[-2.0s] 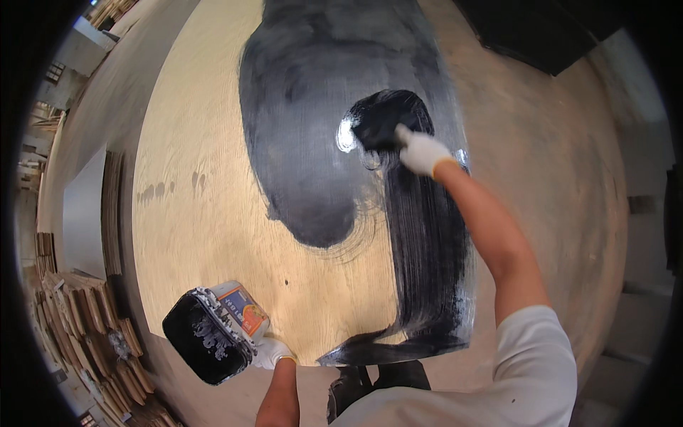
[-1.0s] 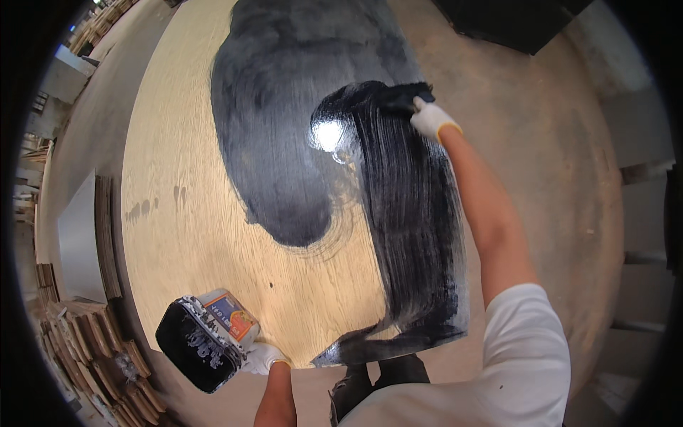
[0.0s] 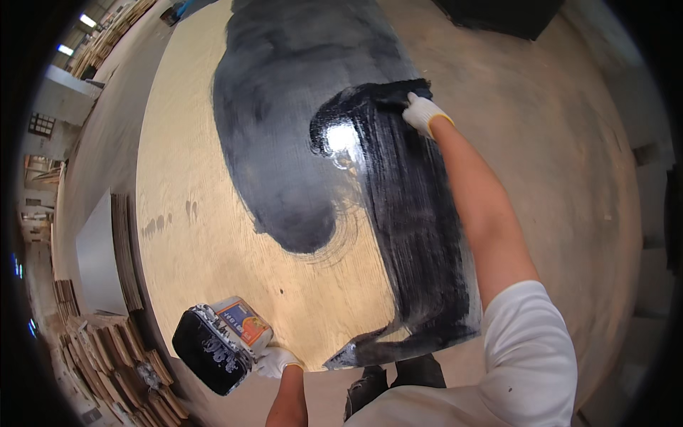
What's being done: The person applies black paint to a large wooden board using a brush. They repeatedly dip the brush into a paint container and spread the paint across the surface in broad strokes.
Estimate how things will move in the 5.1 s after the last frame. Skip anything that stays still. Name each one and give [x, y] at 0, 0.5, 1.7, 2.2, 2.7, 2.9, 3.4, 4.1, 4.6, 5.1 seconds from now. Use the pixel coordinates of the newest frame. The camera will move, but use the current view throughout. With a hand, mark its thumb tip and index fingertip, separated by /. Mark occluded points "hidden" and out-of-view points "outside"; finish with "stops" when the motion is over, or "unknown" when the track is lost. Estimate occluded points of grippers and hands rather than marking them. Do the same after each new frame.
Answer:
wide black paint brush: [402, 94] [345, 154] [343, 222] [364, 275] [393, 289] [370, 334] [381, 334] [401, 336] [417, 349] [396, 360]
left hand: [259, 352]/[260, 366] [266, 351]/[259, 371] [281, 337]/[262, 365] [276, 343]/[260, 365] [276, 340]/[260, 362] [274, 335]/[258, 355] [269, 330]/[255, 349] [266, 328]/[256, 346] [260, 328]/[251, 346] [252, 325]/[247, 340]
right hand: [409, 114]/[407, 102] [373, 172]/[367, 148] [368, 261]/[365, 225] [396, 296]/[387, 263] [412, 326]/[408, 295] [403, 354]/[392, 326] [407, 362]/[405, 331] [412, 365]/[411, 335] [408, 383]/[419, 358] [395, 389]/[408, 364]

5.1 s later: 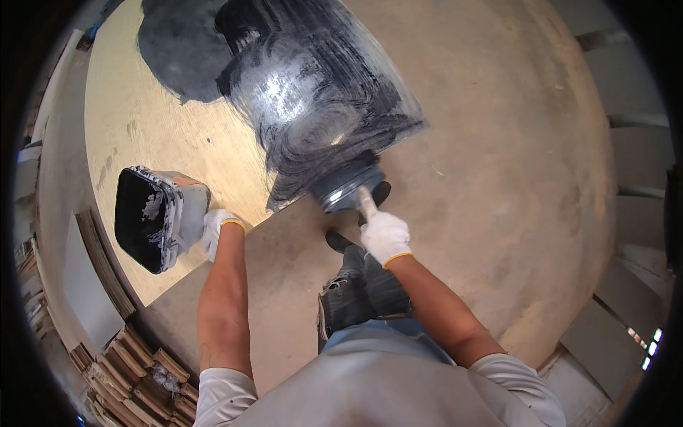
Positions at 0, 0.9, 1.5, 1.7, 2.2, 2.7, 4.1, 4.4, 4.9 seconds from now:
wide black paint brush: [350, 184] [307, 175] [265, 224] [304, 201] [229, 186] [350, 96] [312, 33] [395, 86] [384, 56]
left hand: [207, 227]/[207, 248] [312, 324]/[308, 327] [315, 312]/[311, 311] [309, 311]/[306, 310] [300, 267]/[295, 266] [335, 238]/[325, 242] [375, 235]/[371, 239] [372, 239]/[367, 241] [387, 252]/[381, 256]
right hand: [365, 224]/[366, 187] [342, 206]/[328, 173] [308, 240]/[284, 216] [345, 221]/[320, 196] [250, 187]/[242, 179] [380, 98]/[362, 90] [342, 26]/[328, 27] [427, 83]/[406, 75] [421, 37]/[392, 40]

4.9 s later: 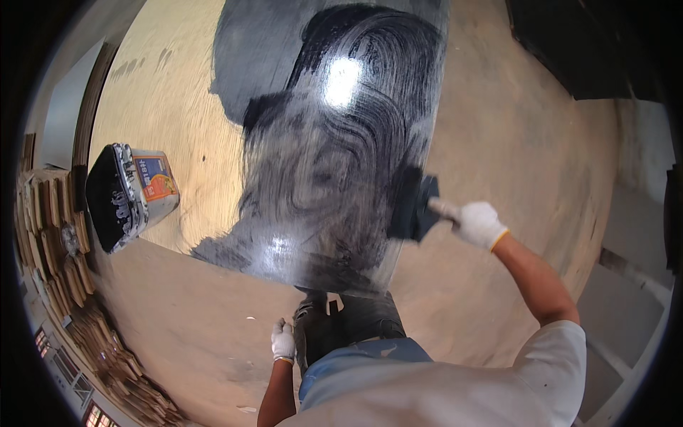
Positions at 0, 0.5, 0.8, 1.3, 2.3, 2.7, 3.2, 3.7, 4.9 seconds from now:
wide black paint brush: [413, 204] [421, 190] [417, 192] [401, 238] [402, 212] [404, 235] [398, 245] [386, 239] [431, 97]
left hand: [286, 323]/[283, 319] [300, 331]/[295, 324] [334, 352]/[328, 347] [352, 359]/[345, 355] [406, 327]/[397, 328] [402, 321]/[391, 321] [390, 327]/[380, 326] [378, 328]/[372, 326] [404, 290]/[396, 292]
right hand: [459, 218]/[435, 198] [461, 213]/[439, 190] [455, 211]/[433, 188] [435, 250]/[416, 234] [442, 219]/[418, 204] [445, 243]/[420, 224] [436, 246]/[413, 227] [424, 243]/[402, 222] [472, 105]/[447, 90]

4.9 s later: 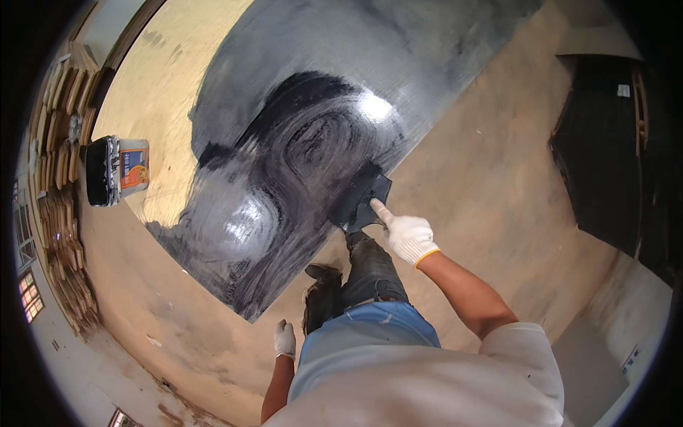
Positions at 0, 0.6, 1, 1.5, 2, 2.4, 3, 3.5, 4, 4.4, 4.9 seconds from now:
wide black paint brush: [361, 197] [246, 114] [309, 157] [221, 149] [257, 171] [265, 211] [219, 164] [201, 185] [181, 198] [198, 213] [306, 82]
square paint bucket with orange and blue label: [116, 170] [116, 170] [116, 170] [116, 170] [116, 170] [116, 170] [116, 170] [116, 170] [119, 161] [116, 132] [112, 92]
left hand: [287, 323]/[284, 319] [294, 327]/[290, 324] [295, 328]/[293, 326] [294, 340]/[290, 337] [282, 345]/[281, 342] [224, 344]/[225, 340] [183, 318]/[184, 316] [123, 238]/[131, 229] [116, 188]/[128, 194] [103, 146]/[116, 143] [94, 111]/[109, 109]
right hand: [397, 223]/[383, 196] [273, 116]/[262, 109] [350, 170]/[328, 148] [254, 152]/[237, 140] [283, 178]/[274, 151] [279, 233]/[282, 203] [250, 181]/[233, 159] [206, 218]/[210, 192] [178, 224]/[189, 204] [189, 236]/[207, 226] [296, 108]/[317, 102]

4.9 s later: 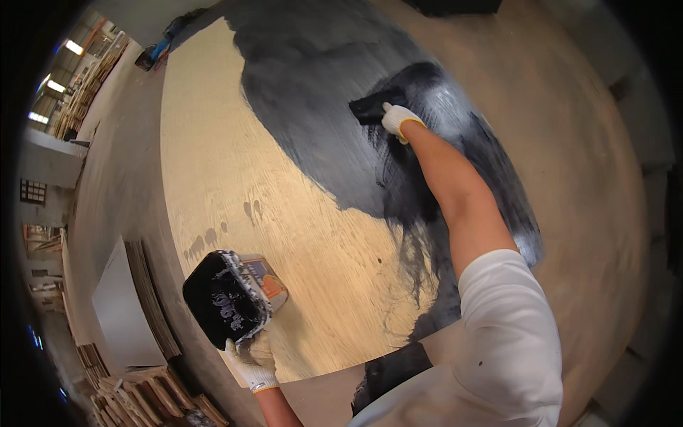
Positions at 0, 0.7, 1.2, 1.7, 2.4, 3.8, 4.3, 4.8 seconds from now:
wide black paint brush: [377, 107] [469, 125] [474, 124] [469, 124] [428, 81] [493, 238] [433, 222] [418, 257]
left hand: [229, 338]/[244, 323] [327, 297]/[302, 289] [328, 298]/[303, 292] [332, 297]/[308, 292] [333, 304]/[310, 300] [324, 285]/[301, 278] [328, 290]/[303, 283] [336, 288]/[310, 281]
right hand: [397, 119]/[394, 110] [482, 147]/[477, 129] [491, 149]/[487, 131] [487, 146]/[483, 123] [445, 95]/[438, 77] [489, 264]/[495, 239] [443, 258]/[440, 227] [445, 295]/[436, 265]

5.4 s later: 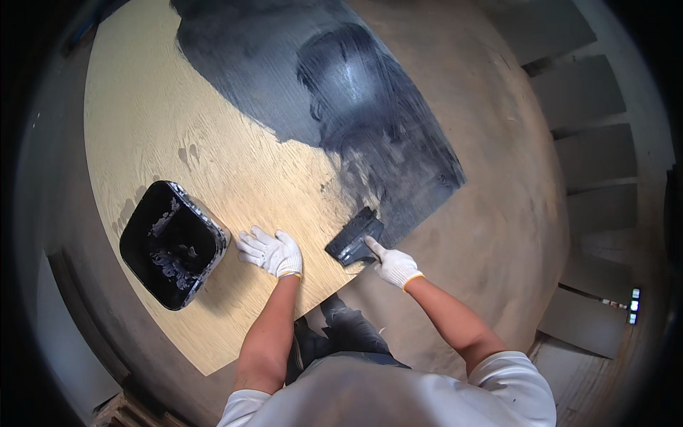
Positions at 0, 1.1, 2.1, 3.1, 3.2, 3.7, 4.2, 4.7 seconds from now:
wide black paint brush: [355, 238] [381, 216] [370, 186] [385, 194] [364, 239] [379, 223] [371, 255] [326, 291]
left hand: [277, 233]/[250, 229] [243, 330]/[238, 321] [328, 368]/[321, 368] [314, 374]/[307, 373] [304, 370]/[298, 369] [247, 366]/[243, 361] [247, 368]/[249, 369] [242, 365]/[241, 367]
right hand: [381, 259]/[369, 231] [404, 221]/[414, 220] [391, 177]/[392, 169] [398, 215]/[401, 212] [391, 243]/[395, 238] [385, 237]/[391, 239] [371, 274]/[374, 277] [336, 314]/[343, 312]

